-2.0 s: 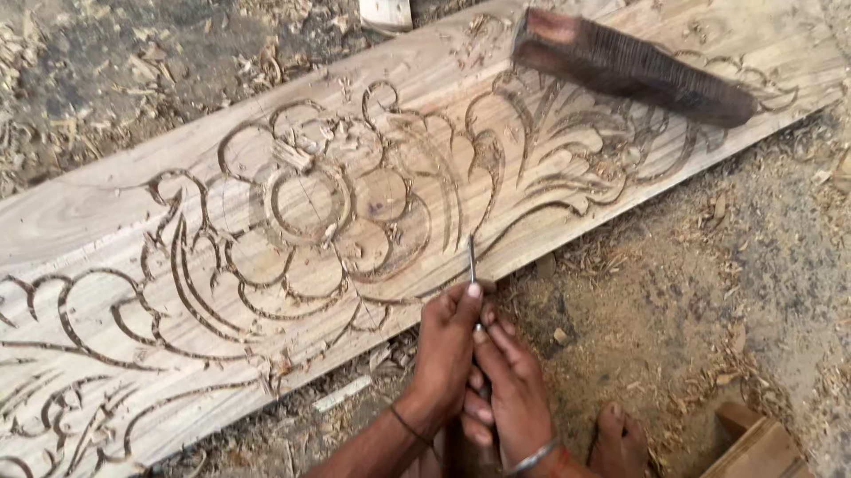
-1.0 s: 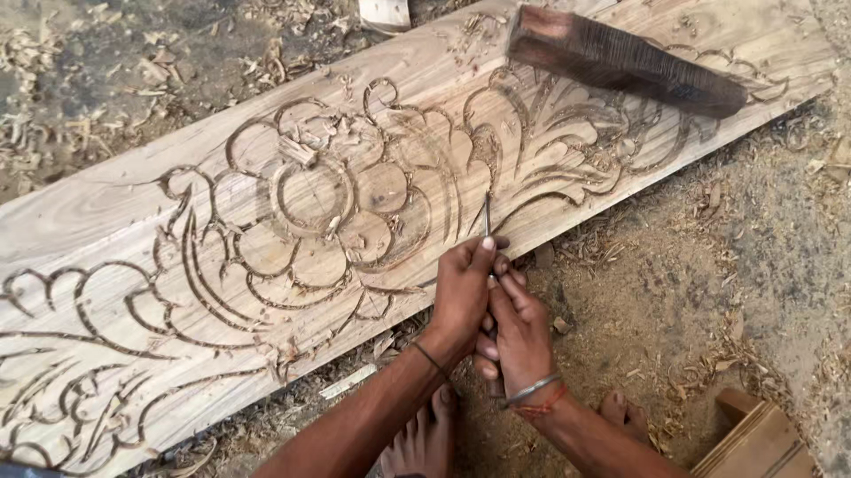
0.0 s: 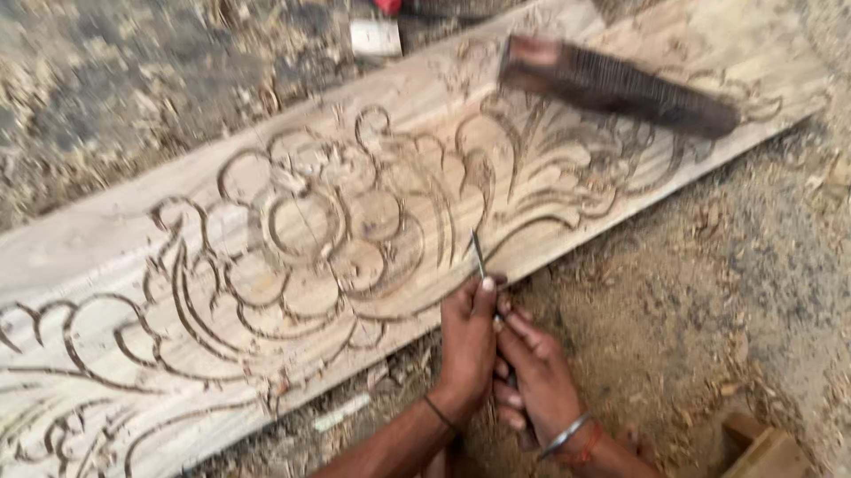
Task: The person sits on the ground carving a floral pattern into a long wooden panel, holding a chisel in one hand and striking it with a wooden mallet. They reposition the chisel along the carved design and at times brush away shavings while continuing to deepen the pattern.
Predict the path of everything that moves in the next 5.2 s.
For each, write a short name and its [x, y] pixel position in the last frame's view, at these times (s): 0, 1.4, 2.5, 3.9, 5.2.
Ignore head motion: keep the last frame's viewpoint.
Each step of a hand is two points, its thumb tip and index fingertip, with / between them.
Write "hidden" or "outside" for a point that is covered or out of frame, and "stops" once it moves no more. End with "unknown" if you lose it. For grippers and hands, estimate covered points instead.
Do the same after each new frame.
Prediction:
narrow chisel with long dark handle: [500, 325] [515, 294] [524, 292] [496, 314] [546, 259]
left hand: [485, 285]/[506, 288] [499, 255]/[515, 261] [509, 253]/[523, 261] [496, 270]/[512, 272] [510, 242]/[512, 227]
right hand: [501, 329]/[484, 320] [518, 296]/[505, 290] [526, 293]/[515, 294] [502, 313]/[490, 298] [546, 260]/[526, 263]

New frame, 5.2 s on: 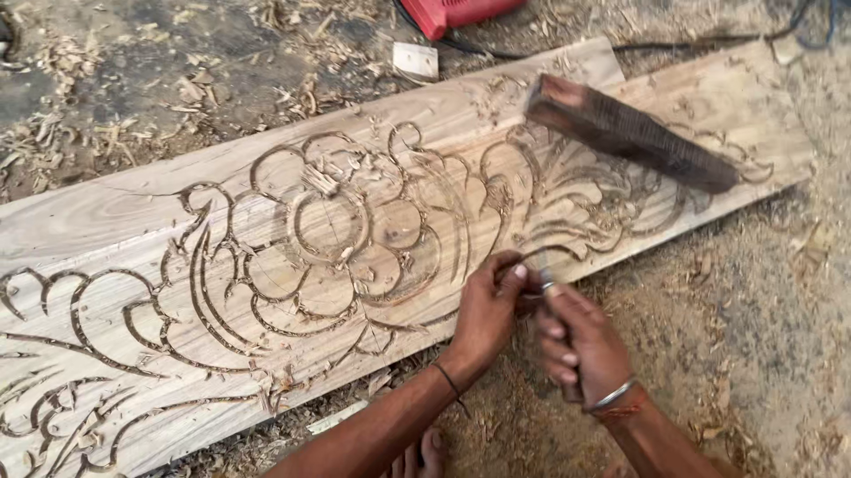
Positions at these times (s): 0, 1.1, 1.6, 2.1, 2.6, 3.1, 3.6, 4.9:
narrow chisel with long dark handle: [549, 292] [789, 224] [482, 148] [432, 140] [475, 146] [486, 147] [476, 166] [488, 178]
left hand: [516, 271]/[518, 258] [491, 307]/[477, 240] [210, 225]/[154, 188] [419, 312]/[408, 259] outside outside outside outside
right hand: [551, 293]/[530, 294] [766, 228]/[741, 230] [480, 153]/[463, 159] [440, 149]/[414, 157] [477, 148]/[460, 158] [490, 154]/[479, 161] [482, 176]/[471, 177] [486, 190]/[475, 192]

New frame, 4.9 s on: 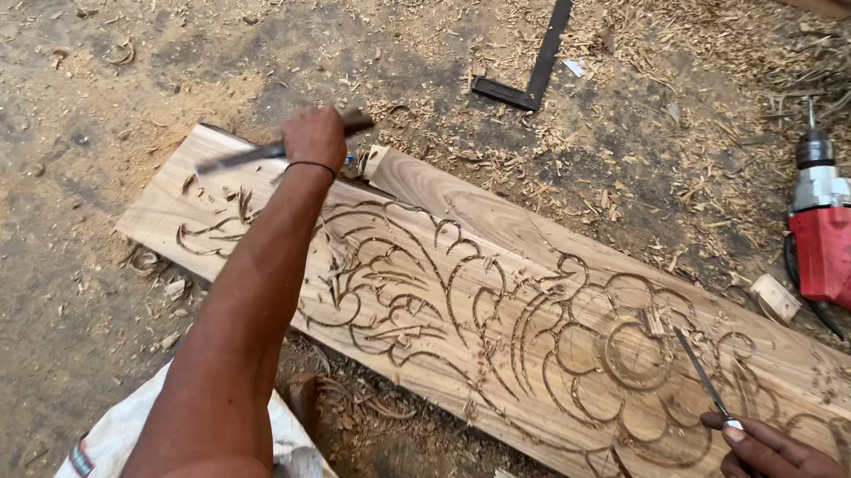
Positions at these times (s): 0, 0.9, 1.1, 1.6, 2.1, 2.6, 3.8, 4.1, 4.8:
narrow chisel with long dark handle: [733, 424] [649, 261] [583, 252] [571, 351] [609, 321] [613, 312] [591, 359] [594, 366] [623, 333]
bunch of wide chisel and blue pens: [282, 146] [499, 197] [641, 329] [517, 360] [643, 439] outside [736, 469] [720, 470] outside
small gouge with brown wooden handle: hidden [464, 202] [524, 247] [504, 338] [560, 372] stops
left hand: [330, 132]/[327, 129] [484, 153]/[474, 153] [533, 194]/[527, 197] [410, 237]/[402, 247] [527, 316]/[512, 311] [549, 281]/[535, 289] [486, 238]/[494, 265] [490, 246]/[500, 273] outside
right hand: [724, 432]/[703, 421] [611, 285]/[609, 297] [552, 270]/[545, 284] [560, 381]/[569, 396] [587, 340]/[591, 369] [582, 332]/[575, 346] [561, 381]/[558, 402] [559, 390]/[559, 405] [596, 339]/[600, 356]

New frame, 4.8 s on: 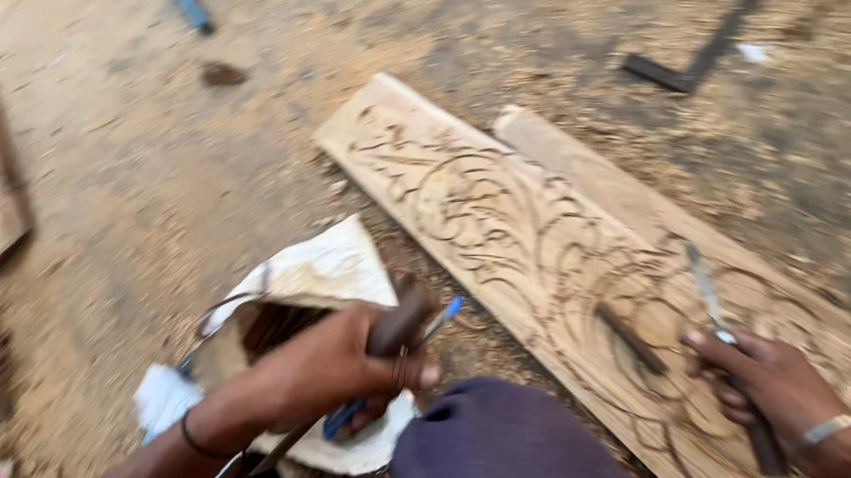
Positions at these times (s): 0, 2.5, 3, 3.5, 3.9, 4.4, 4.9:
narrow chisel with long dark handle: [727, 340] hidden hidden [736, 298] [699, 320] [763, 291] [731, 295]
small gouge with brown wooden handle: [634, 341] [634, 341] [634, 341] [634, 341] [634, 341] [634, 341] [497, 281]
white woven sack: [306, 319] [292, 329] [307, 323] [32, 292] [69, 298] [118, 305] [172, 313]
left hand: [428, 371]/[402, 380] [311, 354]/[236, 304] [214, 268]/[216, 252] outside [532, 439]/[532, 415] [603, 308]/[629, 287] [467, 291]/[473, 292]

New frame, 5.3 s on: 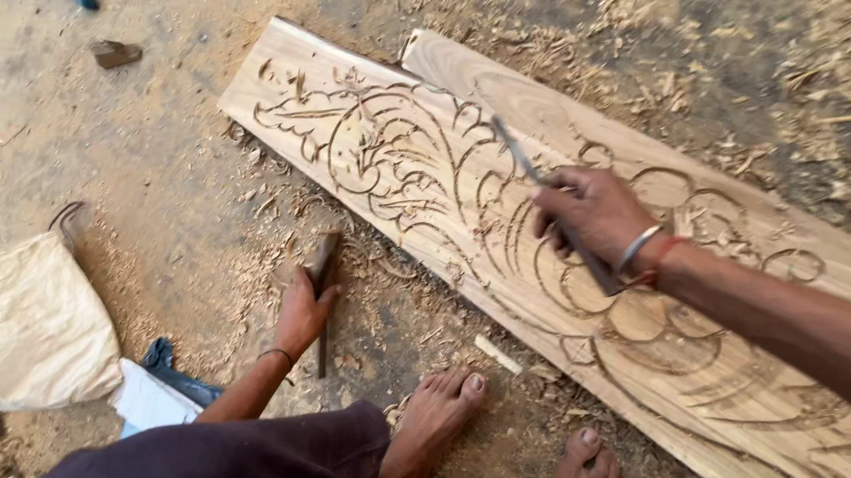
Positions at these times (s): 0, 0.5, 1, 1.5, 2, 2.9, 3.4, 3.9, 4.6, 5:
narrow chisel with long dark handle: [545, 190] [533, 195] [524, 189] [613, 172] [582, 138] [489, 148] [495, 144] [572, 143] [576, 174] [597, 181]
dark wooden mallet: outside outside outside outside outside outside outside [805, 323] [777, 287] outside
small gouge with brown wooden handle: [322, 279] [216, 321] [252, 308] stops
left hand: [334, 287]/[310, 277] [248, 330]/[231, 319] [364, 178]/[369, 134] [505, 245]/[516, 220] [580, 153]/[572, 155] [470, 161]/[462, 146] [499, 155]/[487, 144] [574, 165]/[581, 155] [577, 191]/[577, 168] [592, 204]/[606, 191]
right hand: [537, 194]/[532, 209] [524, 196]/[523, 213] [526, 191]/[524, 211] [643, 201]/[669, 195] [792, 359]/[822, 333] [591, 447]/[607, 451] [575, 448]/[590, 442] [764, 372]/[802, 333] [776, 337]/[809, 281] [527, 432]/[547, 407]

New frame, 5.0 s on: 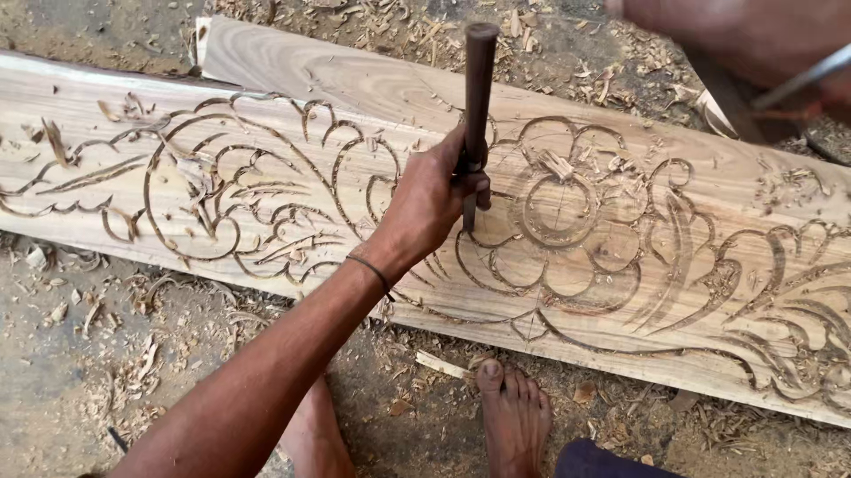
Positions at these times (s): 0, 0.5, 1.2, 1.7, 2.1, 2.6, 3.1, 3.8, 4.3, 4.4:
narrow chisel with long dark handle: [473, 143] [479, 142] [466, 141] [458, 144] [454, 156] [461, 170] [436, 155] [462, 168] [469, 172] [469, 172]
dark wooden mallet: [738, 93] [649, 49] outside [675, 58] outside [525, 7] [599, 27] [535, 24] [551, 32] [585, 11]
left hand: [477, 168]/[485, 150] [471, 168]/[484, 157] [465, 173]/[475, 164] [465, 176]/[468, 162] [465, 184]/[466, 176] [476, 207]/[476, 197] [458, 178]/[455, 171] [478, 193]/[475, 187] [477, 206]/[479, 197] [480, 204]/[481, 200]

